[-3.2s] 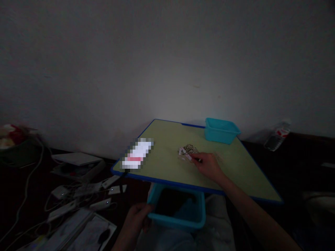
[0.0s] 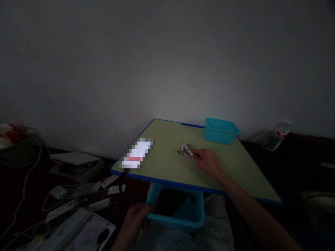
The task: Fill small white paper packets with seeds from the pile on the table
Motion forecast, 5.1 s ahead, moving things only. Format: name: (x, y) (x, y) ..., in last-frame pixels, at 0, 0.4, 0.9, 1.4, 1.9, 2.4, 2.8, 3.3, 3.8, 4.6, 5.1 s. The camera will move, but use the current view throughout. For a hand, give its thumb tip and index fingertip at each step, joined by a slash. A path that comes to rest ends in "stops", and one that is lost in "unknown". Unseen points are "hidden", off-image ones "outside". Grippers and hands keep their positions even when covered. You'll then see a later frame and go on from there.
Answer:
clear plastic scraper with white label: (187, 151) (187, 150) (185, 150) (184, 150) (182, 151) (181, 156) (184, 156) (193, 158) (186, 158) (183, 156) (191, 163)
right hand: (195, 155)/(190, 152) (194, 154)/(189, 151) (192, 153)/(188, 151) (191, 154)/(187, 151) (190, 155)/(185, 152) (190, 160)/(185, 157) (194, 160)/(189, 156) (202, 162)/(197, 158) (195, 162)/(190, 158) (192, 159)/(188, 155) (202, 166)/(197, 162)

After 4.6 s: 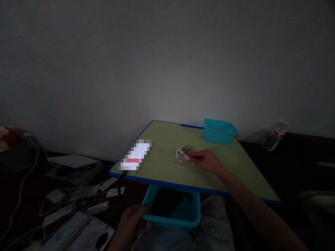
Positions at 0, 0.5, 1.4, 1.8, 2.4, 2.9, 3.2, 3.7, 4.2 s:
teal plastic tub with dark contents: (172, 208) (176, 209) (179, 209) (177, 208) stops
clear plastic scraper with white label: (182, 157) (190, 164) (189, 177) (189, 161) (182, 175) (182, 172) (178, 162) (178, 174) (178, 174)
left hand: (149, 205)/(144, 220) (153, 205)/(147, 222) (156, 204)/(151, 220) (153, 203)/(149, 218) stops
right hand: (191, 160)/(187, 156) (201, 167)/(196, 163) (200, 181)/(194, 177) (198, 166)/(194, 161) (193, 179)/(187, 175) (193, 176)/(188, 172) (188, 166)/(183, 163) (189, 179)/(183, 175) (189, 179)/(184, 172)

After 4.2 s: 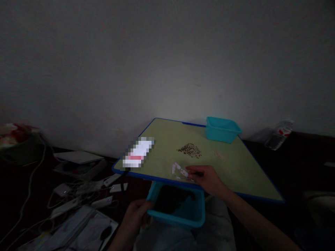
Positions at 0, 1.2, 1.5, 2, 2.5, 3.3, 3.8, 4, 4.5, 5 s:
teal plastic tub with dark contents: (176, 204) hidden hidden hidden (179, 200) (187, 203) stops
clear plastic scraper with white label: (180, 172) (182, 164) (182, 165) (194, 146) (199, 140) (197, 146) (196, 148) (195, 147) stops
right hand: (191, 177)/(186, 170) (192, 169)/(186, 169) (193, 167)/(186, 167) (202, 154)/(199, 148) (206, 144)/(203, 141) (207, 151)/(202, 147) (205, 151)/(201, 148) (205, 151)/(200, 148) stops

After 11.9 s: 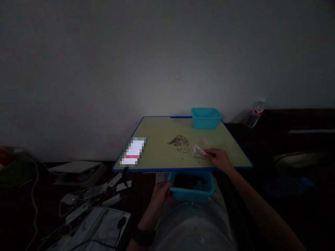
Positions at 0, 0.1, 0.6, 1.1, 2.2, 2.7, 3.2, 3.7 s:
clear plastic scraper with white label: (199, 152) (198, 156) (197, 149) (194, 149) (191, 155) (195, 147) (192, 148) (190, 149)
right hand: (207, 155)/(203, 152) (207, 158)/(202, 156) (205, 154)/(201, 151) (203, 152)/(199, 149) (199, 157)/(195, 155) (202, 151)/(199, 148) (200, 151)/(195, 148) (199, 152)/(194, 149)

